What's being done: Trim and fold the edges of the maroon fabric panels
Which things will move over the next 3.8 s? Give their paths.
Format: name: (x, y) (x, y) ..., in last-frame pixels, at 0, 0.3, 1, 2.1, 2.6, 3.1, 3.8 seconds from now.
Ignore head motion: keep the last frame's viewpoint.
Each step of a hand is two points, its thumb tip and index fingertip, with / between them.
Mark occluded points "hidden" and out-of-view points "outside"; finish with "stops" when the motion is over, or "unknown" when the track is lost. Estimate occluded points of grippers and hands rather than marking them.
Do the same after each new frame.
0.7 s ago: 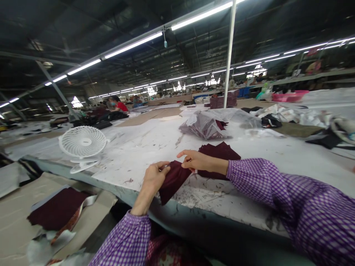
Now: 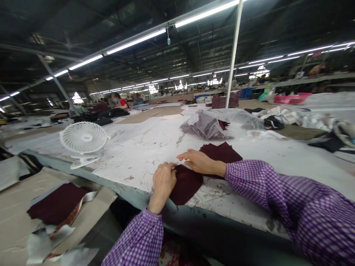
maroon fabric panel: (185, 185) (185, 185) (182, 186) (182, 188) stops
left hand: (174, 171)/(176, 165) (173, 170)/(176, 165) (167, 174)/(171, 171) (163, 180)/(167, 177) (154, 182)/(158, 184) (154, 183)/(158, 187) (160, 196)/(164, 182)
right hand: (186, 163)/(178, 159) (185, 165)/(177, 163) (186, 168)/(178, 167) (185, 170)/(171, 173) (180, 172)/(166, 177) (180, 173)/(164, 179) (177, 177)/(173, 171)

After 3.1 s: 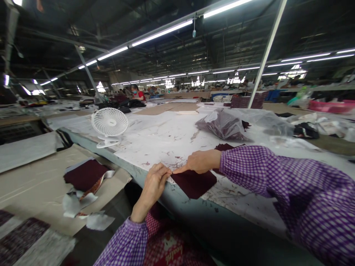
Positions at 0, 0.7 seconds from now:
left hand: (169, 172)/(172, 176) (173, 184)/(178, 173)
right hand: (194, 167)/(178, 171) (191, 171)/(187, 164)

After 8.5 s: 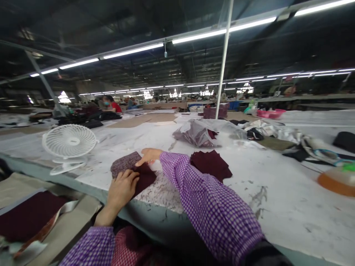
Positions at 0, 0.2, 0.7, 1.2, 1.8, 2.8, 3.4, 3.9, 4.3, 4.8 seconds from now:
maroon fabric panel: (143, 178) (143, 179) (134, 183) stops
maroon fabric panel: hidden hidden (210, 168) (220, 148) (213, 171) (216, 181) (219, 184) stops
maroon fabric panel: hidden hidden hidden hidden hidden hidden (203, 161) (205, 168) (198, 175) (198, 179)
left hand: (137, 178)/(140, 175) (137, 178)/(139, 175) (162, 178)/(164, 172) (192, 180)/(195, 175) (191, 180)/(195, 177) (193, 180)/(196, 171) (193, 182)/(196, 176) (193, 182)/(196, 177) (180, 168)/(180, 168) (180, 163)/(182, 165)
right hand: (132, 164)/(137, 156) (164, 162)/(158, 159) (205, 164)/(199, 157) (209, 139)/(209, 140) (202, 167)/(200, 164) (199, 170)/(206, 173) (194, 168)/(193, 165) (194, 166)/(191, 164) (191, 162)/(193, 164) (186, 165)/(185, 167)

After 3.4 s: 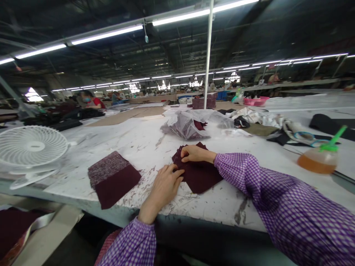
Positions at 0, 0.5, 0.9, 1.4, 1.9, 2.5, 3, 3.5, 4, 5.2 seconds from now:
maroon fabric panel: (191, 154) (193, 161) (186, 169) (185, 174) (183, 174) (181, 175) (158, 160) (147, 158) (150, 177) (157, 229)
left hand: (182, 176)/(185, 170) (181, 177)/(184, 171) (166, 164)/(167, 164) (165, 160)/(167, 161) (162, 161)/(166, 166) (160, 161)/(163, 162) (151, 163)/(150, 163) (140, 169)/(144, 169) (128, 171)/(132, 168) (146, 196)/(148, 195)
right hand: (183, 161)/(182, 158) (182, 160)/(180, 158) (179, 157)/(180, 158) (172, 161)/(172, 163) (171, 162)/(174, 166) (171, 163)/(172, 166) (169, 171)/(169, 163) (176, 177)/(175, 169) (168, 155)/(166, 157) (151, 199)/(152, 196)

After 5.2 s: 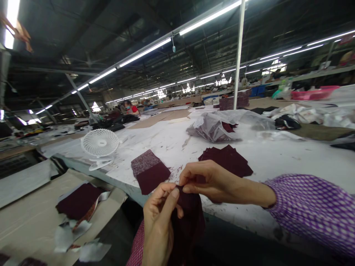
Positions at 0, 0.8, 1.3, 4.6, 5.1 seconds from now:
maroon fabric panel: (189, 218) (197, 223) (188, 229) (178, 215) (182, 204)
left hand: (178, 188)/(179, 188) (186, 194)/(191, 196) (185, 201)/(186, 209) (183, 232)/(168, 192) (179, 202)/(175, 194)
right hand: (183, 191)/(183, 189) (189, 189)/(196, 194) (192, 196)/(192, 199) (194, 208)/(190, 211) (184, 202)/(180, 199)

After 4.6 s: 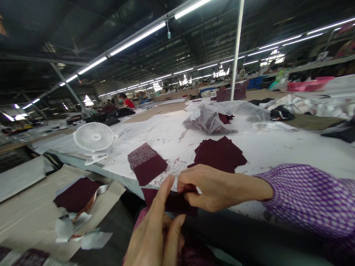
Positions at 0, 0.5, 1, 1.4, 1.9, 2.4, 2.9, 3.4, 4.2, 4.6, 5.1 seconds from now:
maroon fabric panel: (174, 202) (178, 192) (183, 199) (184, 206) (173, 189) (170, 188) (175, 195) (178, 194) (173, 172) (184, 155) (209, 159)
left hand: (179, 218)/(163, 182) (174, 191)/(171, 183) (173, 191)/(170, 190) (182, 198)/(180, 204) (175, 195)/(175, 197) (175, 196)/(177, 196) (177, 191)/(180, 200) (166, 185)/(169, 188) (162, 180)/(156, 174) (176, 158)/(172, 154) (153, 181)/(153, 174)
right hand: (189, 196)/(186, 199) (179, 191)/(175, 188) (181, 188)/(175, 189) (185, 196)/(189, 203) (179, 191)/(176, 188) (186, 190)/(180, 194) (188, 191)/(186, 195) (181, 171)/(180, 182) (184, 158)/(181, 158) (188, 152)/(204, 162) (205, 139)/(208, 143)

